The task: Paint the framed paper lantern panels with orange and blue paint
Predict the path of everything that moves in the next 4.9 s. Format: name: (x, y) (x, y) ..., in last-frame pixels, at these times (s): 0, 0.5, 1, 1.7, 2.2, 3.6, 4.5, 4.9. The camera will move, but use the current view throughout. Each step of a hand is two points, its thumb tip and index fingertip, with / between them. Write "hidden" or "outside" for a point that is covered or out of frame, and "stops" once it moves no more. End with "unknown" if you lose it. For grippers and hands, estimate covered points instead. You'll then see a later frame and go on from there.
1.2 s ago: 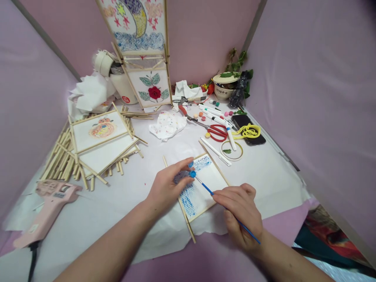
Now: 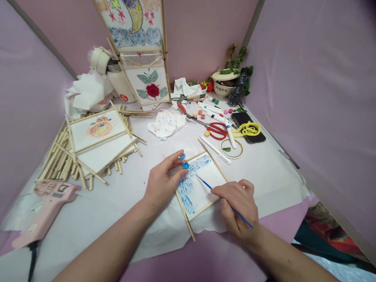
thin blue paintbrush: (224, 201) (223, 202) (222, 199) (222, 202) (225, 203) (220, 197) (240, 177) (227, 177)
small blue paint pot with flip lid: (186, 166) (186, 166) (185, 166) (190, 170) (190, 170) (184, 164) (170, 164) (168, 200)
left hand: (187, 169)/(184, 152) (186, 169)/(184, 152) (186, 170)/(183, 152) (188, 174)/(189, 155) (188, 173)/(188, 155) (185, 169)/(183, 152) (175, 171)/(164, 150) (173, 210)/(157, 181)
right hand: (226, 199)/(213, 195) (223, 200)/(212, 195) (222, 199)/(212, 193) (224, 201)/(211, 192) (226, 202)/(213, 193) (218, 196)/(208, 192) (236, 180)/(228, 169) (224, 183)/(215, 173)

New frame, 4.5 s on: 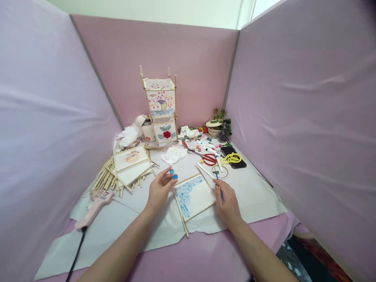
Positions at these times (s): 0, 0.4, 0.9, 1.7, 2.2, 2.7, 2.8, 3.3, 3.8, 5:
thin blue paintbrush: (220, 186) (211, 187) (210, 186) (213, 187) (216, 191) (210, 210) (207, 219) (202, 218) (205, 218) (202, 206)
small blue paint pot with flip lid: (175, 176) (173, 198) (167, 198) (160, 195) (163, 196) (172, 201) (175, 203) (180, 204) (180, 205) (174, 199)
left hand: (178, 179)/(172, 168) (175, 201)/(167, 187) (170, 202)/(162, 187) (164, 198)/(156, 186) (166, 199)/(158, 186) (175, 206)/(168, 189) (178, 208)/(172, 190) (183, 207)/(178, 192) (182, 210)/(178, 193) (178, 205)/(170, 188)
right hand: (217, 189)/(212, 182) (210, 191)/(204, 185) (208, 193)/(203, 183) (212, 191)/(206, 184) (214, 193)/(208, 184) (209, 211)/(201, 202) (205, 219)/(196, 213) (201, 220)/(195, 220) (204, 217)/(197, 217) (198, 204)/(194, 200)

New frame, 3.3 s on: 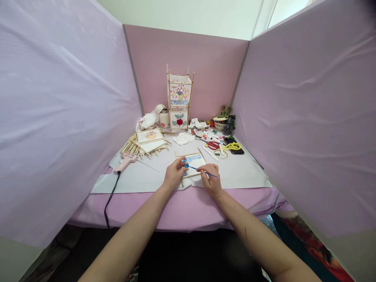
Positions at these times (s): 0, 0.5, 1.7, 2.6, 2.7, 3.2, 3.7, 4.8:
thin blue paintbrush: (202, 171) (204, 170) (203, 169) (206, 166) (207, 166) (208, 165) (200, 172) (211, 164)
right hand: (202, 171)/(197, 172) (204, 169)/(199, 171) (200, 167)/(197, 165) (205, 165)/(201, 163) (206, 164)/(202, 163) (207, 164)/(203, 163) (199, 172)/(194, 172) (210, 163)/(206, 162)

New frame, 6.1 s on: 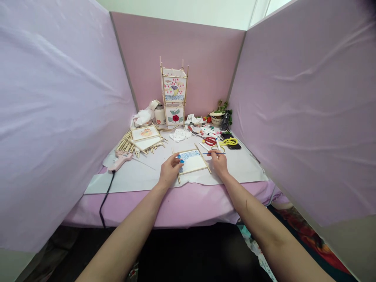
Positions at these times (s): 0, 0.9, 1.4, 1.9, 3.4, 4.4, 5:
thin blue paintbrush: (213, 154) (212, 155) (211, 154) (211, 155) (202, 160) (211, 152) (211, 152)
right hand: (213, 153)/(207, 153) (213, 153)/(208, 154) (212, 153)/(207, 155) (212, 153)/(207, 155) (203, 159)/(197, 161) (209, 146)/(207, 148) (208, 148)/(207, 149)

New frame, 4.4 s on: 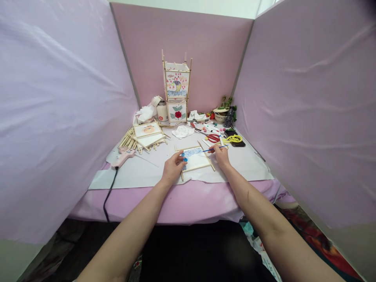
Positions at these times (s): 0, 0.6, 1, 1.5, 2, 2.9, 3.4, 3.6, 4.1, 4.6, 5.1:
thin blue paintbrush: (214, 149) (214, 149) (214, 150) (213, 150) (213, 150) (211, 150) (211, 151) (210, 151) (211, 151) (204, 157) (204, 158)
right hand: (212, 143)/(210, 145) (211, 145)/(210, 146) (211, 145)/(210, 146) (210, 146)/(209, 145) (211, 145)/(208, 149) (211, 150)/(206, 152) (211, 151)/(206, 152) (210, 151)/(205, 152) (211, 151)/(206, 152) (205, 156)/(199, 157) (204, 157)/(198, 158)

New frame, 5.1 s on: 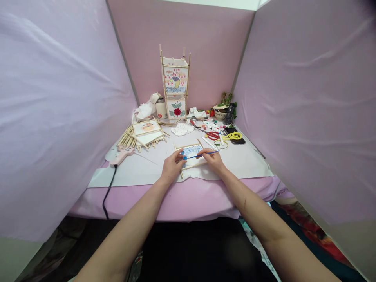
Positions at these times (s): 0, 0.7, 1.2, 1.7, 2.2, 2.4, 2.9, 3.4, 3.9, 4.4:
thin blue paintbrush: (203, 155) (209, 148) (209, 149) (209, 149) (208, 149) (209, 148) (208, 150) (207, 149) (204, 153) (203, 154)
right hand: (203, 154)/(198, 155) (209, 149)/(204, 149) (209, 149)/(204, 150) (209, 149)/(203, 150) (208, 149)/(203, 150) (208, 149)/(202, 150) (208, 150)/(202, 151) (208, 150)/(202, 150) (205, 152)/(200, 153) (203, 153)/(198, 154)

